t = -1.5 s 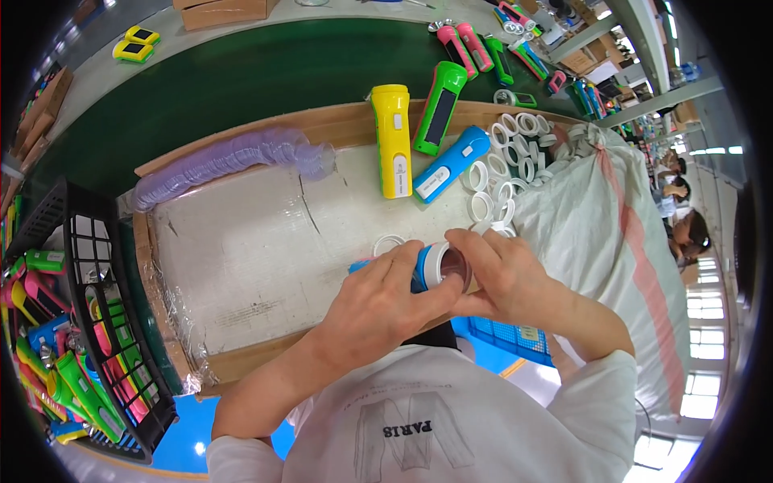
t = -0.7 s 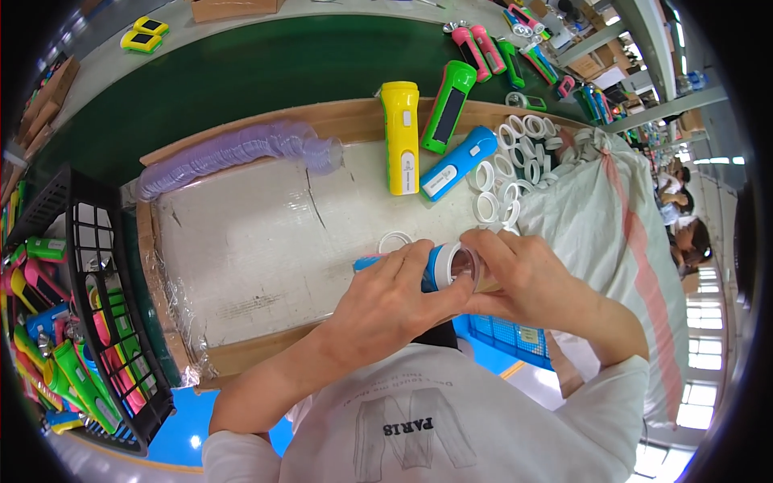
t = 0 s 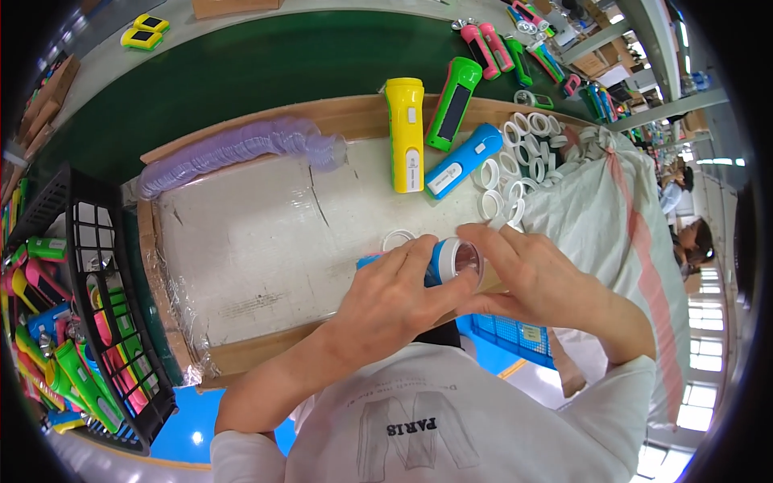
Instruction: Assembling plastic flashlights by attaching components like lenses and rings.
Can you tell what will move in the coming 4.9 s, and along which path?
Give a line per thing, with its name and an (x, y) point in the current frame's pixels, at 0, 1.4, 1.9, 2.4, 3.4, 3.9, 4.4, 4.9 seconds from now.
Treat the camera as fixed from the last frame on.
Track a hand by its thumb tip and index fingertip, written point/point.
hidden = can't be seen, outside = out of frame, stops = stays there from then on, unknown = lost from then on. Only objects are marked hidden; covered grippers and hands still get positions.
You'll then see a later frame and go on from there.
blue and pink flashlight: (407, 264) (492, 187) (424, 36) stops
yellow and green flashlight: (406, 134) (406, 134) (406, 134) (406, 134) (375, 196) (384, 205) (389, 202) (391, 204)
white plastic ring: (459, 263) hidden (449, 23) stops
white plastic ring: (399, 243) (399, 243) (395, 251) (384, 222) (395, 269) stops
clear round lens: hidden hidden hidden hidden (362, 162) (359, 156) (392, 179) (403, 192)
left hand: (455, 293)/(466, 270) (404, 226)/(398, 181) (355, 132)/(364, 105) (350, 183)/(352, 176) (373, 160)/(376, 161) (342, 163)/(343, 165) (367, 173)/(370, 171) (406, 226)/(384, 168)
right hand: (468, 301)/(464, 239) (437, 163)/(438, 165) (399, 278)/(406, 261) (385, 258)/(402, 238) (372, 237)/(403, 139) (395, 231)/(409, 202) (379, 231)/(426, 177) (382, 231)/(425, 192)

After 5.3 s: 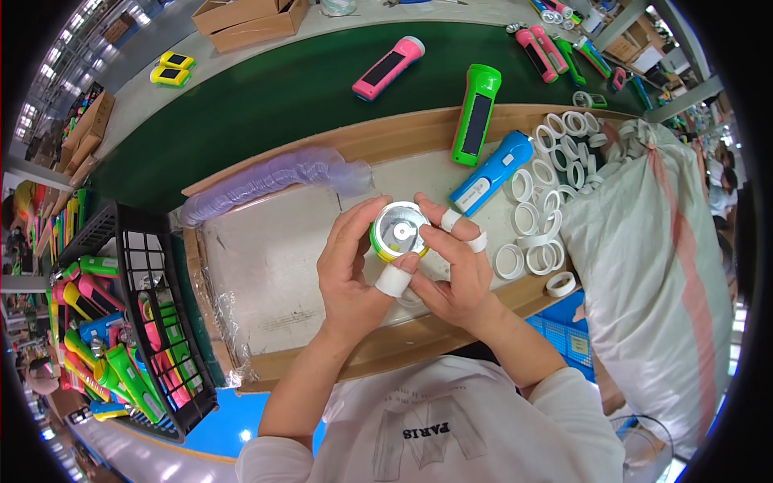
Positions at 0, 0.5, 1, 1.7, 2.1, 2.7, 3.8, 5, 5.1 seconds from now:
yellow and green flashlight: (397, 238) (391, 239) (405, 242) (409, 243) (409, 245) (398, 248) (407, 255) (423, 235) (421, 239)
white plastic ring: (411, 296) (413, 292) (415, 289) (468, 220) (438, 240) (426, 242) (430, 258) (435, 241) (426, 246)
clear round lens: (401, 228) (394, 232) (410, 235) (418, 238) (418, 240) (415, 242) (451, 250) (461, 232) (457, 233)
left hand: (418, 260)/(384, 204) (415, 259)/(384, 206) (413, 266)/(400, 206) (421, 271)/(411, 206) (429, 271)/(409, 205) (416, 273)/(406, 211) (444, 280)/(455, 262) (437, 262)/(456, 244) (436, 259)/(455, 241)
right hand: (397, 262)/(423, 227) (406, 269)/(411, 234) (425, 309)/(423, 280) (470, 254)/(467, 193) (447, 273)/(444, 233) (430, 280)/(431, 237) (460, 290)/(455, 246) (456, 273)/(452, 211) (458, 272)/(446, 212)

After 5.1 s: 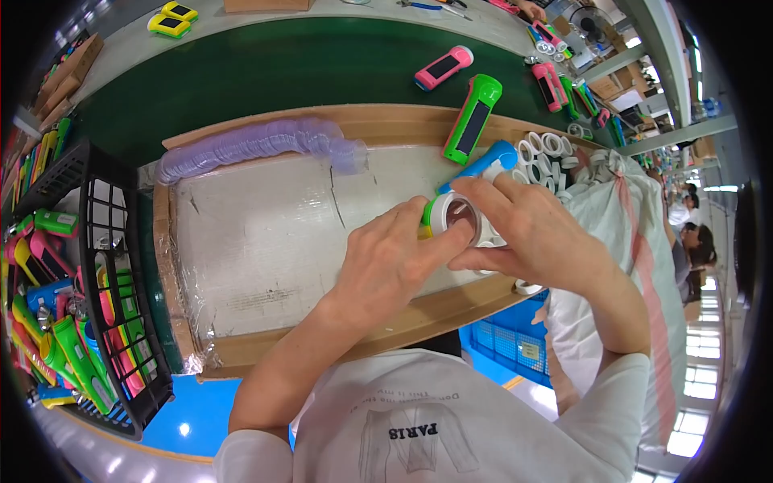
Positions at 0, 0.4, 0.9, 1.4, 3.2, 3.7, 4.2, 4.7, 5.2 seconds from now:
yellow and green flashlight: (423, 221) (420, 224) (414, 231) (411, 239) (456, 414) (427, 231) (435, 400) (418, 264) (401, 258)
white plastic ring: (455, 219) (449, 222) (471, 231) (455, 239) (521, 411) (461, 216) (465, 221) (470, 229) (447, 222)
clear round lens: (460, 219) (468, 224) (478, 231) hidden hidden hidden hidden (461, 220) (448, 214)
left hand: (435, 242)/(459, 225) (436, 247)/(464, 230) (443, 252)/(468, 239) (448, 267)/(468, 251) (432, 425)/(476, 353) (379, 263)/(401, 217) (400, 435)/(449, 379) (409, 307)/(428, 244) (393, 297)/(421, 247)
right hand: (463, 254)/(464, 194) (462, 253)/(463, 207) (470, 260)/(473, 205) (473, 270)/(462, 222) (527, 384)/(518, 380) (464, 183)/(447, 201) (499, 391)/(496, 359) (480, 275)/(483, 238) (453, 264)/(460, 229)

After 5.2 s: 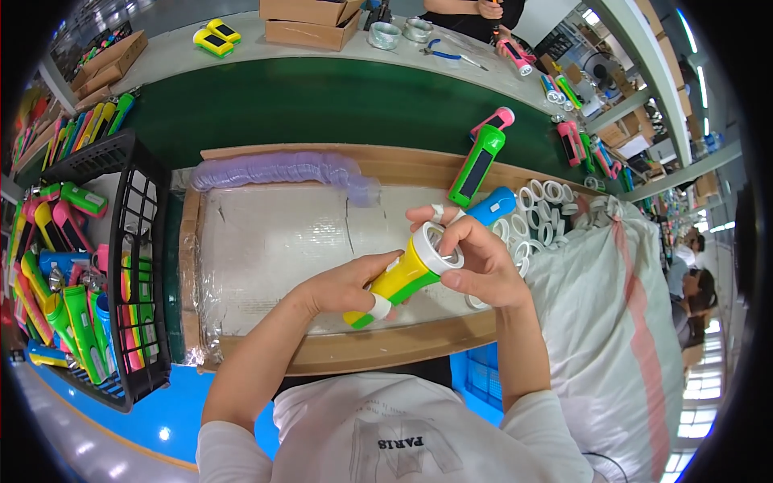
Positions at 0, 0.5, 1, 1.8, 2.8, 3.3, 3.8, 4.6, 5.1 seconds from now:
yellow and green flashlight: (399, 279) (399, 264) (402, 257) (411, 249) (405, 247) (392, 249) (402, 241) (382, 256) (383, 257)
white plastic ring: (438, 248) (427, 250) (432, 237) (439, 244) (423, 247) (412, 240) (425, 230) (419, 252) (416, 255)
clear round lens: (442, 244) (439, 247) (427, 254) (407, 254) (424, 254) (427, 239) (437, 224) (457, 249) (456, 250)
left hand: (389, 314)/(418, 274) (421, 297)/(419, 250) (423, 292)/(417, 228) (415, 282)/(409, 230) (396, 278)/(427, 237) (399, 268)/(433, 244) (409, 256)/(435, 238) (425, 275)/(450, 264) (424, 273)/(449, 262)
right hand: (441, 283)/(449, 255) (430, 297)/(438, 262) (442, 263)/(424, 248) (413, 286)/(409, 254) (397, 289)/(433, 253) (423, 276)/(442, 249) (435, 255)/(453, 227) (454, 281)/(450, 236) (447, 287)/(444, 241)

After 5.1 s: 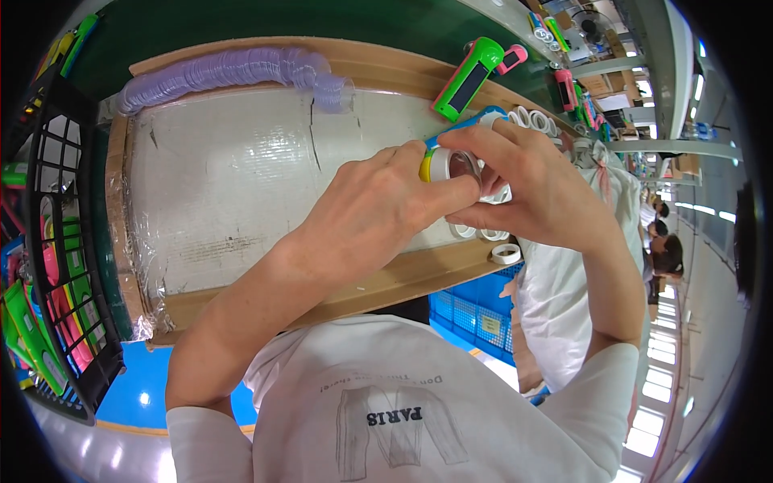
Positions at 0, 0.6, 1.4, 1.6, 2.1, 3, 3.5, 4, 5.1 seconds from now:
yellow and green flashlight: (422, 167) (393, 184) (423, 183) (441, 176) (434, 137) outside stops
green and pink flashlight: (467, 80) (467, 80) (467, 80) (467, 80) (467, 80) (467, 80) (419, 94) (386, 137) (325, 161)
white plastic ring: (454, 169) (450, 178) (470, 181) (466, 148) (441, 103) outside stops
clear round lens: (463, 169) (467, 174) (472, 181) (463, 146) hidden hidden hidden hidden hidden
clear round lens: hidden hidden hidden hidden hidden hidden (398, 38) (437, 103) hidden
left hand: (419, 196)/(455, 184) (426, 213)/(459, 199) (428, 208)/(460, 190) (433, 191)/(449, 146) (423, 163)/(401, 126) (386, 99)/(393, 93) (384, 28)/(385, 33) (420, 86)/(417, 90) (354, 117)/(351, 95)
right hand: (453, 216)/(453, 156) (471, 218)/(474, 165) (461, 210)/(471, 160) (446, 163)/(460, 136) (452, 77)/(439, 90) (439, 192)/(444, 168) (419, 110)/(471, 49) (371, 166)/(435, 70) (328, 188)/(375, 94)

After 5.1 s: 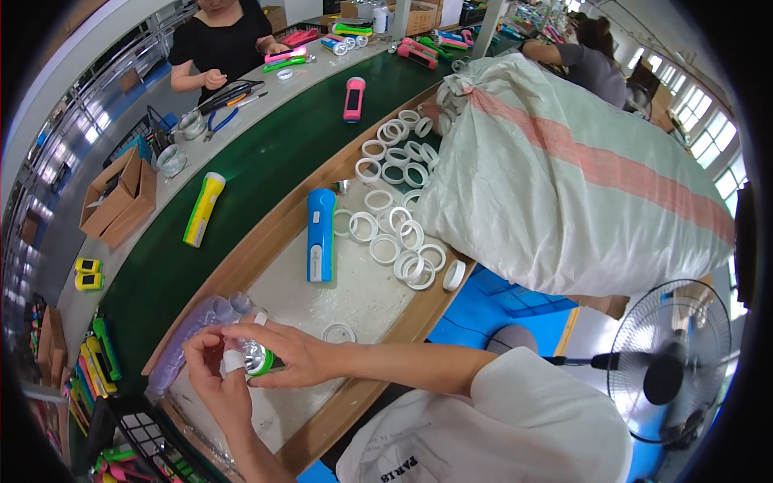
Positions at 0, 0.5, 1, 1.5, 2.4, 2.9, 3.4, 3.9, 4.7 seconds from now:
green and pink flashlight: (257, 359) (279, 335) (276, 340) (279, 339) (283, 341) (293, 342) (299, 337) (304, 344) (305, 344)
white plastic ring: (339, 336) hidden hidden hidden (279, 330) (284, 337) (298, 328) (310, 332) (319, 329)
clear round lens: hidden (236, 335) (260, 340) (267, 338) (273, 338) (291, 332) (311, 319) (325, 324) (321, 326)
left hand: (237, 338)/(222, 335) (238, 348)/(238, 332) (267, 354)/(252, 340) (282, 356)/(264, 343) (290, 352)/(256, 326) (292, 359)/(254, 321) (319, 349)/(314, 332) (329, 351)/(323, 340) (329, 353)/(324, 341)
right hand: (260, 379)/(231, 319) (271, 370)/(249, 304) (274, 374)/(245, 319) (297, 360)/(266, 324) (303, 353)/(260, 312) (301, 371)/(281, 335) (319, 348)/(288, 321) (340, 343)/(287, 328) (347, 343)/(295, 314)

